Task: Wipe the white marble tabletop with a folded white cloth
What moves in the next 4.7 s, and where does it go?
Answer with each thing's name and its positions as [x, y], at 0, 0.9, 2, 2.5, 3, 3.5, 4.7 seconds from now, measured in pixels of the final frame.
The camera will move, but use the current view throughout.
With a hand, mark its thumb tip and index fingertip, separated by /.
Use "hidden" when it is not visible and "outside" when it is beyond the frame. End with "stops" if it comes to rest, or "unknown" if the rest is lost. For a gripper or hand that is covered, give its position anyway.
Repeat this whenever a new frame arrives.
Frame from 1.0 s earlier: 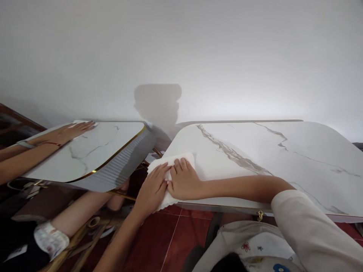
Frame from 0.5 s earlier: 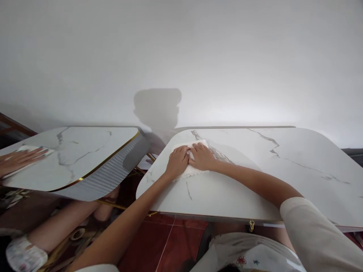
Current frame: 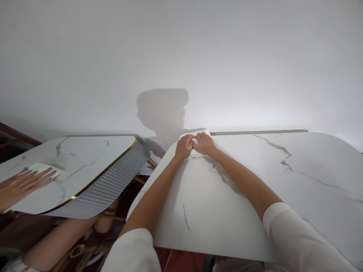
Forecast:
folded white cloth: [196, 144] [204, 166] [218, 183] [210, 149] [221, 138] [220, 158] [227, 158]
left hand: [192, 141]/[196, 138] [199, 163]/[206, 158] [215, 180]/[219, 173] [207, 147]/[210, 144] [218, 136]/[221, 134] [217, 156]/[222, 152] [223, 156]/[228, 152]
right hand: [194, 143]/[195, 137] [201, 168]/[206, 155] [218, 185]/[216, 172] [209, 150]/[209, 143] [220, 138]/[221, 133] [219, 160]/[221, 151] [226, 160]/[226, 150]

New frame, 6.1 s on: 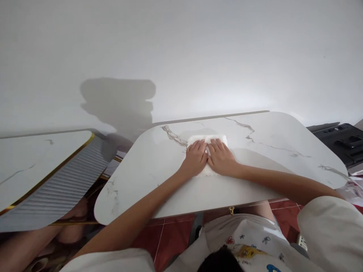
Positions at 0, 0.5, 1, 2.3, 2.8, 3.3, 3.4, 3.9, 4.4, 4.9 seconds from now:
folded white cloth: [208, 153] [227, 178] [231, 135] [230, 151] [230, 177] [231, 179] [231, 180] [230, 126] [238, 120] [238, 150]
left hand: [205, 151]/[209, 145] [226, 175]/[230, 164] [228, 134]/[231, 131] [229, 151]/[230, 144] [226, 175]/[229, 163] unknown
right hand: [208, 155]/[209, 144] [232, 180]/[228, 164] [231, 135]/[229, 131] [232, 154]/[230, 143] unknown

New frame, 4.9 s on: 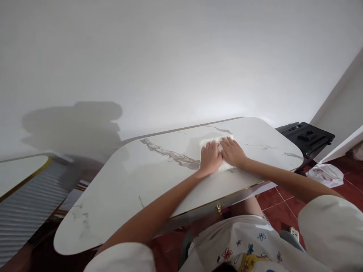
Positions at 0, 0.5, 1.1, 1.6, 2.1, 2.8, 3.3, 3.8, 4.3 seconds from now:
folded white cloth: [220, 152] [240, 172] [214, 128] [216, 126] [228, 150] [249, 147] [227, 124] [238, 124] [256, 147]
left hand: [219, 151]/[220, 144] [235, 170]/[237, 158] [214, 125]/[216, 123] [216, 123]/[218, 122] [226, 150]/[228, 141] [249, 143]/[248, 136] [227, 121]/[229, 119] [240, 122]/[240, 119] [258, 143]/[257, 136]
right hand: [223, 149]/[220, 142] [241, 166]/[236, 154] [217, 126]/[214, 123] [218, 123]/[216, 121] [230, 148]/[226, 139] [250, 143]/[245, 136] [229, 122]/[226, 120] [241, 122]/[238, 119] [260, 143]/[256, 135]

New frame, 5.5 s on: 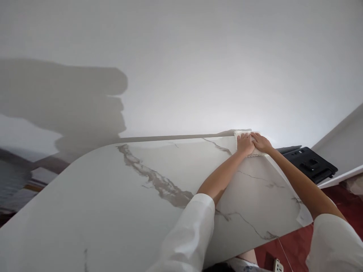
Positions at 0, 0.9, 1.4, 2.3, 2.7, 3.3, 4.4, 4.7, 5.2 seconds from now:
folded white cloth: [250, 143] [131, 150] [69, 182] outside [96, 187] [124, 152] [69, 251] [108, 245] [141, 170]
left hand: [252, 141]/[252, 136] [123, 146]/[134, 140] [53, 184]/[80, 166] [36, 270]/[58, 228] [87, 183]/[101, 169] [118, 148]/[127, 141] [59, 249]/[84, 216] [98, 245]/[115, 213] [136, 167]/[143, 155]
right hand: [254, 140]/[250, 134] [126, 148]/[134, 139] [54, 185]/[79, 163] outside/[63, 234] [89, 186]/[101, 168] [121, 149]/[126, 141] [56, 262]/[80, 217] [99, 257]/[108, 219] [139, 168]/[141, 157]

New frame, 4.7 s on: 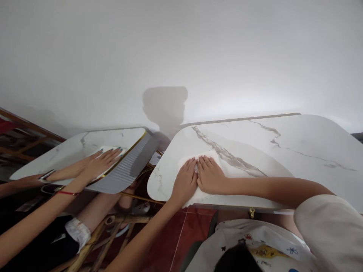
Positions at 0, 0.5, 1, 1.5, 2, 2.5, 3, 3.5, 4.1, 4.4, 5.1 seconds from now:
folded white cloth: [197, 175] [206, 140] [209, 125] [223, 130] [208, 162] [219, 182] [225, 144] [227, 124] [242, 135] [237, 153] [254, 167]
left hand: [194, 173]/[198, 160] [204, 137]/[206, 131] [207, 123]/[210, 120] [220, 128]/[223, 123] [205, 159]/[208, 149] [213, 178]/[215, 164] [223, 142]/[224, 134] [224, 121]/[227, 119] [239, 132]/[242, 126] [234, 149]/[237, 141] [252, 166]/[253, 153]
right hand: [195, 178]/[196, 162] [206, 138]/[205, 132] [209, 123]/[208, 120] [222, 129]/[224, 122] [206, 162]/[208, 148] [218, 182]/[214, 165] [227, 143]/[223, 134] [227, 121]/[225, 117] [242, 134]/[242, 126] [237, 152]/[237, 141] [258, 168]/[252, 153]

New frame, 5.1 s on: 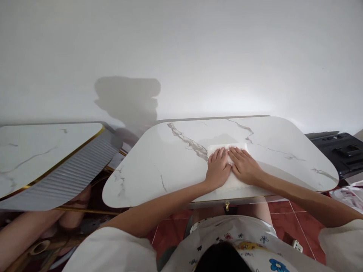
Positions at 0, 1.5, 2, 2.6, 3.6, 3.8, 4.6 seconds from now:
folded white cloth: [229, 164] [239, 138] [236, 169] [263, 162] [249, 122] [254, 126] [280, 180]
left hand: [227, 163]/[229, 150] [238, 134]/[239, 128] [232, 168]/[235, 153] [262, 158]/[262, 146] [248, 118]/[249, 116] [255, 122]/[256, 118] [286, 183]/[278, 161]
right hand: [233, 164]/[227, 151] [241, 136]/[239, 128] [238, 169]/[233, 153] [266, 161]/[261, 147] [250, 120]/[247, 115] [257, 125]/[254, 118] [287, 179]/[279, 162]

